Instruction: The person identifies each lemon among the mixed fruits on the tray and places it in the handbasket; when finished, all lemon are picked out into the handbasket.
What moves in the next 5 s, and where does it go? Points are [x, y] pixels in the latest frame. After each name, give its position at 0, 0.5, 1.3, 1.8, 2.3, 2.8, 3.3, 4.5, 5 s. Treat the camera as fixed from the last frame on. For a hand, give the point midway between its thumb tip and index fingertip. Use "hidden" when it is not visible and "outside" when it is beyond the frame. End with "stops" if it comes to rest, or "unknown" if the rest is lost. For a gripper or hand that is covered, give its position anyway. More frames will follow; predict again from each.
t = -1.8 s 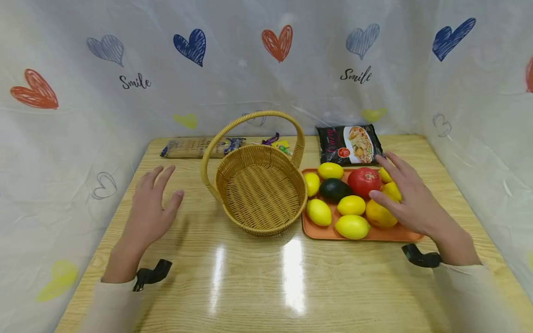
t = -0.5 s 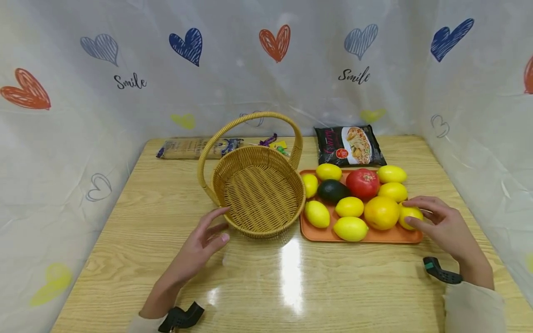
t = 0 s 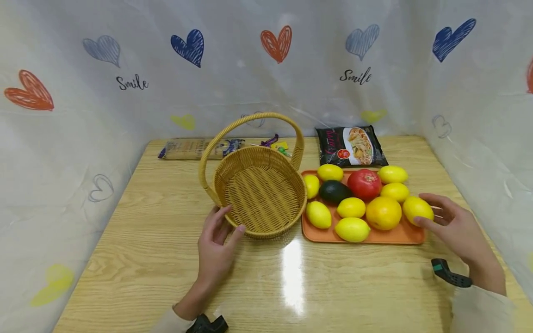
yellow lemon: [417, 211] [359, 178] [261, 221] [241, 188] stops
yellow lemon: [392, 175] [392, 175] [392, 175] [392, 175] [392, 175] [395, 170] [337, 178] [261, 199] [261, 199]
right hand: [416, 205] [359, 180] [265, 213] [377, 159] [402, 165] [394, 165] [336, 177] [379, 182] [400, 189]

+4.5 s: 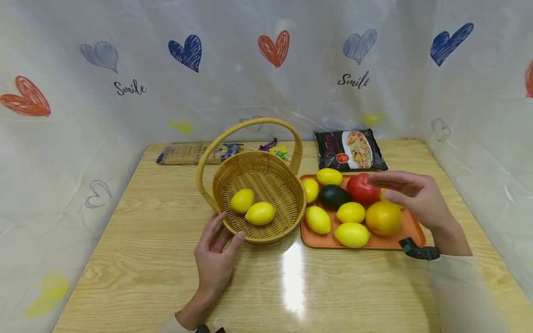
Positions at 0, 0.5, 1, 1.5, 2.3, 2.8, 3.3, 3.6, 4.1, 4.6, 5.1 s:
yellow lemon: [386, 194] [394, 197] [400, 189] [314, 204] [252, 223] stops
yellow lemon: [329, 177] [329, 177] [329, 177] [329, 177] [329, 177] [329, 177] [332, 176] [336, 173] [315, 180] [273, 224] [270, 226]
right hand: [378, 186] [400, 193] [404, 187] [315, 201] [281, 192] [324, 160] [326, 174] [331, 168] [312, 178] [264, 224] [317, 210]

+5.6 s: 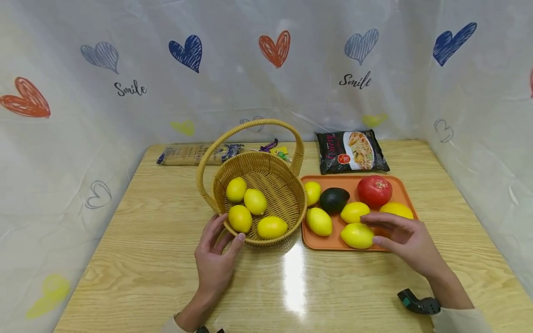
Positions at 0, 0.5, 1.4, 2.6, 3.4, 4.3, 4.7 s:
yellow lemon: [357, 236] [357, 235] [287, 214] [239, 218] stops
yellow lemon: [355, 212] [355, 212] [355, 212] [355, 212] [348, 222] [275, 226] [261, 229]
right hand: [370, 228] [361, 235] [282, 212] [364, 200] [350, 219] [265, 224] [286, 218]

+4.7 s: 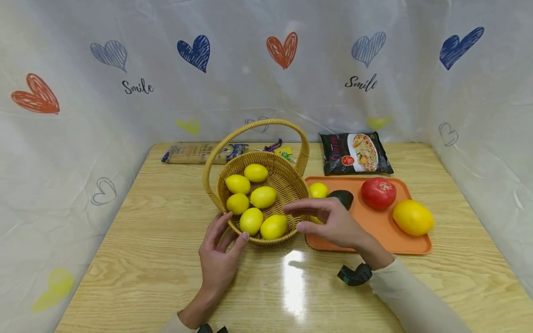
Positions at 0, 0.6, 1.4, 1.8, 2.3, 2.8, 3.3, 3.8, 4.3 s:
yellow lemon: hidden [327, 220] [330, 216] [301, 208] [282, 223] stops
yellow lemon: [318, 191] [318, 191] [318, 191] [318, 191] [318, 191] [318, 191] [318, 197] [323, 182] [289, 200]
right hand: [291, 218] [336, 218] [332, 215] [300, 208] [280, 214] [324, 182] [312, 190] [319, 179] [283, 201]

